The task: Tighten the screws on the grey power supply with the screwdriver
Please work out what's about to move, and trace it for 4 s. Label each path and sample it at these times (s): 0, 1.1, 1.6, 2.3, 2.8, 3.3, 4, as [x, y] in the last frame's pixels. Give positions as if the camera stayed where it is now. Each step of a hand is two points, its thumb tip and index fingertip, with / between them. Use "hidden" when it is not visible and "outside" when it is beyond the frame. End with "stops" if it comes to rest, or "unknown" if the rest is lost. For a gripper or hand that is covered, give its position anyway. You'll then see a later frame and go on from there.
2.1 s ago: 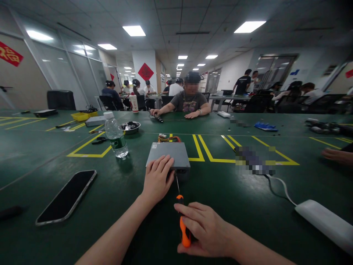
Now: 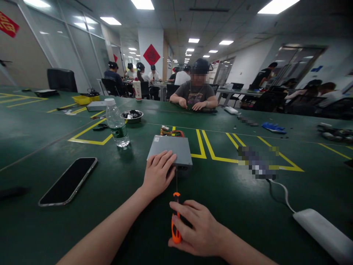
orange and black screwdriver: [176, 200] [182, 202] [197, 202] [191, 201] stops
right hand: [171, 247]/[171, 222] [178, 254]/[180, 220] [197, 244]/[195, 218] [190, 253]/[188, 221] [189, 250]/[186, 225] [185, 245]/[186, 225] [185, 251]/[188, 223]

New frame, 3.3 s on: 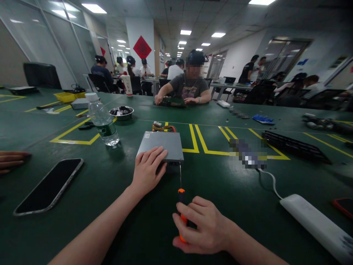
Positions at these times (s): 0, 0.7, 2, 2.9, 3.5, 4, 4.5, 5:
orange and black screwdriver: [181, 197] [181, 197] [182, 196] [180, 199] [171, 196] [169, 196] stops
right hand: [175, 242]/[176, 221] [174, 248]/[178, 219] [177, 243]/[181, 219] [182, 249]/[180, 223] [173, 240]/[171, 218] [167, 248]/[163, 218] [160, 248]/[159, 220] [163, 247]/[163, 225]

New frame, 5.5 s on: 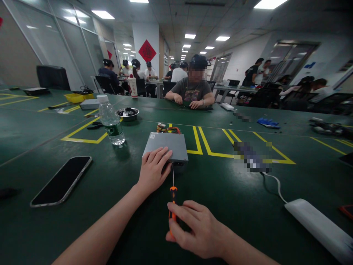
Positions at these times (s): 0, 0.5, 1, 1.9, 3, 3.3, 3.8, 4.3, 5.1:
orange and black screwdriver: [173, 195] [172, 196] [171, 196] [174, 195] [188, 194] [187, 195] stops
right hand: [170, 236]/[169, 224] [167, 241]/[167, 222] [165, 241]/[165, 219] [171, 240]/[173, 219] [191, 240]/[187, 217] [185, 244]/[185, 218] [186, 239]/[184, 217] [187, 239]/[185, 218] [180, 241]/[177, 214]

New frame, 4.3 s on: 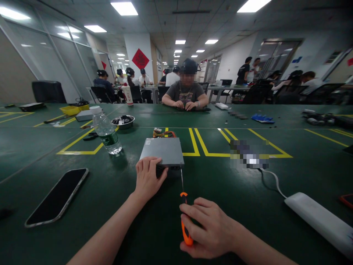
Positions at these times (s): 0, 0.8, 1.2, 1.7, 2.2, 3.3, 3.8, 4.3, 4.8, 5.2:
orange and black screwdriver: [184, 201] [182, 200] [183, 201] [181, 200] [180, 201] [174, 203] [172, 202] [173, 201] [172, 202] [171, 203]
right hand: [184, 246]/[183, 224] [179, 249]/[175, 221] [180, 247]/[178, 221] [182, 247]/[175, 217] [176, 247]/[172, 222] [177, 245]/[172, 225] [171, 249]/[166, 226] [172, 246]/[169, 224] [169, 247]/[168, 222] [166, 250]/[167, 226]

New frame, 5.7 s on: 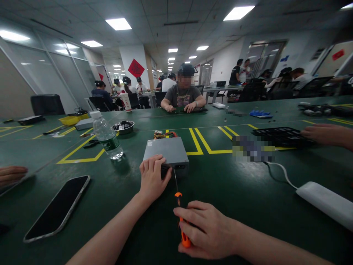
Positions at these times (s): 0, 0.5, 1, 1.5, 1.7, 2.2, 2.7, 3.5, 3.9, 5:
orange and black screwdriver: [179, 201] [180, 201] [180, 201] [180, 201] [177, 202] [177, 202] [179, 201] [180, 201] [196, 200] [198, 194]
right hand: [183, 252]/[180, 229] [184, 254]/[177, 227] [182, 250]/[179, 227] [183, 252]/[178, 226] [181, 250]/[174, 226] [178, 248]/[174, 227] [181, 252]/[176, 229] [182, 248]/[179, 228] [202, 246]/[197, 230] [210, 242]/[201, 218]

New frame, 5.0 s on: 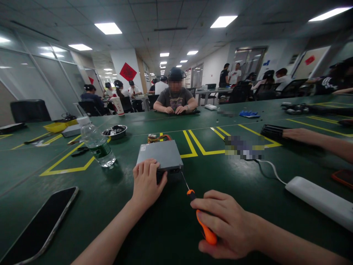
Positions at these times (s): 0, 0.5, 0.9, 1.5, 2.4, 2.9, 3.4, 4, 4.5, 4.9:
right hand: [206, 250]/[197, 225] [206, 251]/[194, 228] [207, 253]/[195, 226] [203, 257]/[191, 231] [203, 260]/[191, 229] [201, 259]/[190, 229] [201, 258]/[190, 230] [198, 257]/[190, 232] [198, 257]/[192, 233] [200, 249]/[191, 233]

